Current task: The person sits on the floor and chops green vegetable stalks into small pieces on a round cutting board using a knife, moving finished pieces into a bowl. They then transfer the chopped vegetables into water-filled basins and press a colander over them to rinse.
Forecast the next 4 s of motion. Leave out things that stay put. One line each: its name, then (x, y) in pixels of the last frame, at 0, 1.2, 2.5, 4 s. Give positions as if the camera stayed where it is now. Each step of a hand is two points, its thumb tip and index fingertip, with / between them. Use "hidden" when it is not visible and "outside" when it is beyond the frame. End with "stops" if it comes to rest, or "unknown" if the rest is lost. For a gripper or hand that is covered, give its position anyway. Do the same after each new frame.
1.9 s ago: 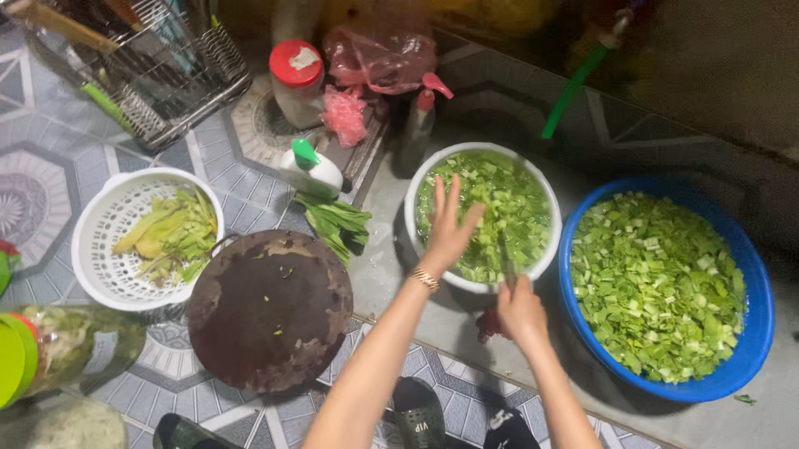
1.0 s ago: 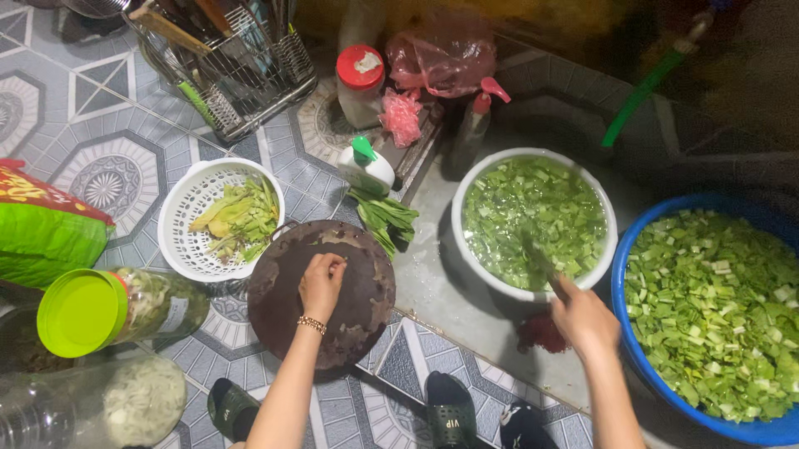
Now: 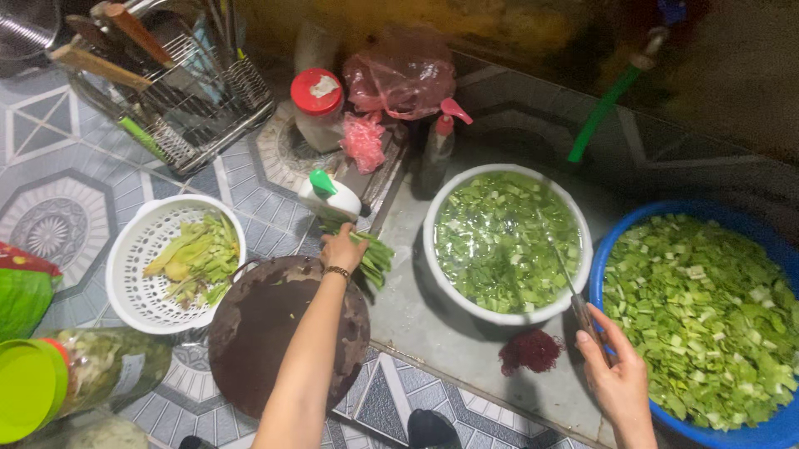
kitchen knife with dark blade: (568, 281) (382, 301) (385, 307) (398, 327)
bunch of leafy green stalks: (362, 248) (302, 323) (312, 332) (295, 322)
left hand: (369, 237)/(351, 221) (334, 288)/(327, 289) (328, 299)/(324, 293) (356, 317)/(348, 305)
right hand: (580, 337)/(590, 309) (410, 341)/(409, 314) (414, 346)/(412, 315) (430, 368)/(423, 332)

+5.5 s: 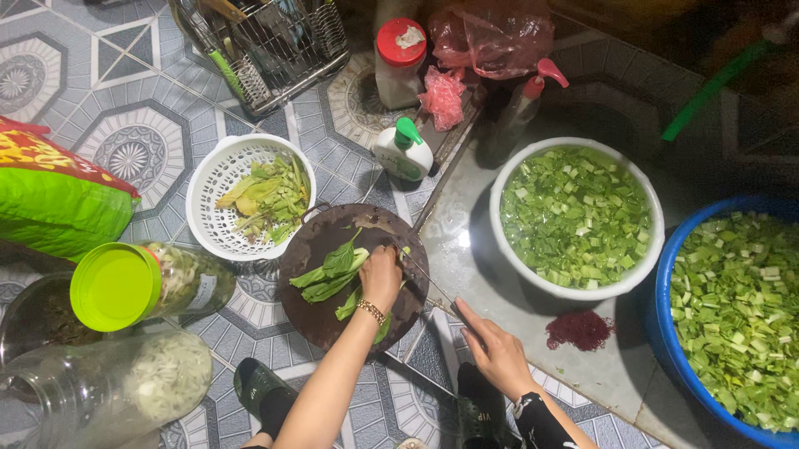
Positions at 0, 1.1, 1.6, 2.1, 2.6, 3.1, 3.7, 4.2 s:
kitchen knife with dark blade: (439, 294) (424, 283) (450, 275) (439, 282) (407, 293) (416, 284) (400, 273) (405, 265)
bunch of leafy green stalks: (342, 276) (355, 285) (362, 281) (364, 282) (354, 285) (354, 294) stops
left hand: (396, 261)/(394, 256) (276, 219)/(290, 207) (363, 252)/(358, 233) (356, 270)/(350, 252) (357, 261)/(346, 246) (375, 270)/(374, 250) (366, 277)/(360, 262) (337, 222)/(354, 220)
right hand: (465, 334)/(460, 299) (461, 334)/(453, 298) (480, 330)/(478, 296) (466, 324)/(463, 290) (444, 336)/(437, 305) (443, 328)/(436, 291) (433, 316)/(426, 281) (436, 308)/(430, 275)

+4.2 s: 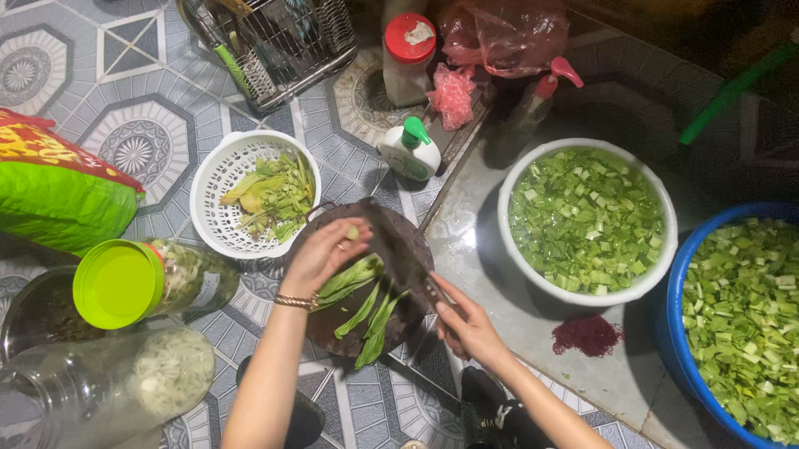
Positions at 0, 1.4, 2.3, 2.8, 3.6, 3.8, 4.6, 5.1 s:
kitchen knife with dark blade: (409, 264) (425, 307) (425, 301) (439, 278) (451, 276) (448, 279) (419, 290) (429, 283)
left hand: (341, 220)/(358, 218) (364, 259)/(357, 254) (298, 218)/(317, 218) (358, 254)/(351, 252) (362, 228)/(355, 219) (320, 215)/(316, 208) (351, 266)/(343, 254) (334, 285)/(331, 281)
right hand: (440, 309)/(434, 276) (461, 350)/(452, 318) (463, 348)/(455, 314) (456, 328)/(456, 316) (471, 334)/(470, 323) (473, 332)/(476, 318) (449, 330)/(450, 307) (458, 329)/(460, 309)

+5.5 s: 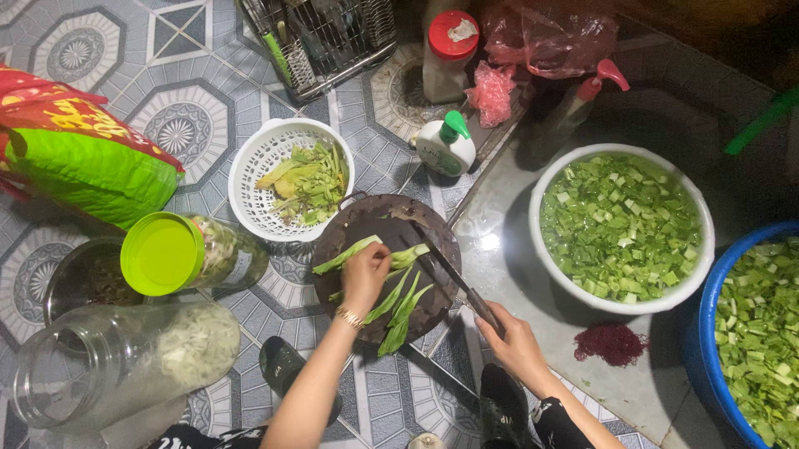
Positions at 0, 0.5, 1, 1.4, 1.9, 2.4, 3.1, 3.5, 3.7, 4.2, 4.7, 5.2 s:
kitchen knife with dark blade: (454, 274) (448, 276) (439, 273) (460, 273) (528, 293) (536, 292) (441, 278) (430, 267) (431, 265) (424, 260) (417, 262) (523, 264)
short pale green stalk end: hidden (431, 229) (451, 228) (487, 228) (485, 229) (490, 235) hidden hidden hidden hidden hidden hidden
left hand: (390, 258)/(388, 256) (412, 254)/(407, 244) (408, 250)/(405, 245) (314, 212)/(317, 192) (481, 233)/(491, 231) (475, 238)/(476, 228) (414, 303)/(387, 258) (391, 282)/(383, 243) (395, 273)/(388, 264) (391, 256)/(391, 244) (391, 281)/(376, 255) (398, 259)/(383, 239)
right hand: (479, 323)/(481, 304) (477, 322)/(476, 288) (463, 317)/(463, 282) (478, 322)/(483, 289) (532, 345)/(545, 319) (546, 353)/(556, 327) (469, 328)/(472, 297) (451, 312)/(456, 283) (453, 309)/(457, 282) (451, 306)/(455, 279) (442, 309)/(446, 280) (521, 279)/(513, 238)

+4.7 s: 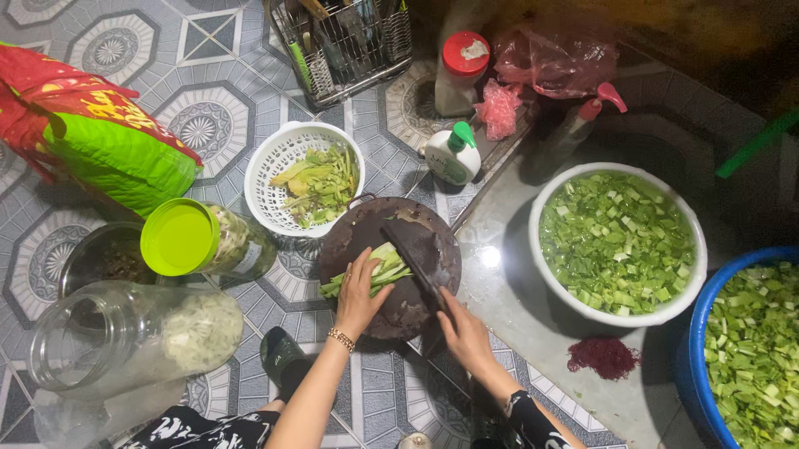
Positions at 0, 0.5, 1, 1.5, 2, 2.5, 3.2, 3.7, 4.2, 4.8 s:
kitchen knife with dark blade: (418, 268) (521, 273) (440, 255) (423, 277) (422, 293) (404, 294) (410, 295) (402, 286) (402, 301) (402, 300)
left hand: (392, 285)/(379, 258) (400, 263)/(386, 242) (402, 272)/(383, 238) (402, 271)/(385, 244) (389, 267)/(385, 257) (385, 263)/(385, 253) (386, 265)/(384, 253) (385, 266)/(384, 257) (379, 269)/(376, 258) (371, 268)/(368, 257)
right hand: (440, 316)/(445, 288) (518, 287)/(512, 247) (455, 294)/(462, 265) (438, 322)/(441, 291) (434, 333)/(437, 299) (433, 339)/(429, 300) (433, 340)/(432, 304) (427, 323)/(425, 289) (434, 356)/(428, 314) (428, 340)/(426, 306)

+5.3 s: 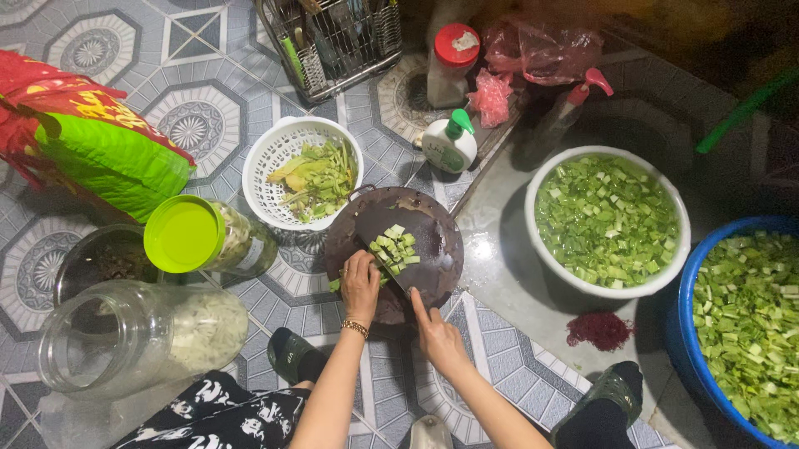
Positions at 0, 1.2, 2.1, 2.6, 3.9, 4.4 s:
left hand: (375, 262)/(372, 254) (368, 265)/(368, 257) (360, 275)/(358, 263) (372, 280)/(366, 270) (358, 281)/(357, 269) (352, 281)/(351, 273)

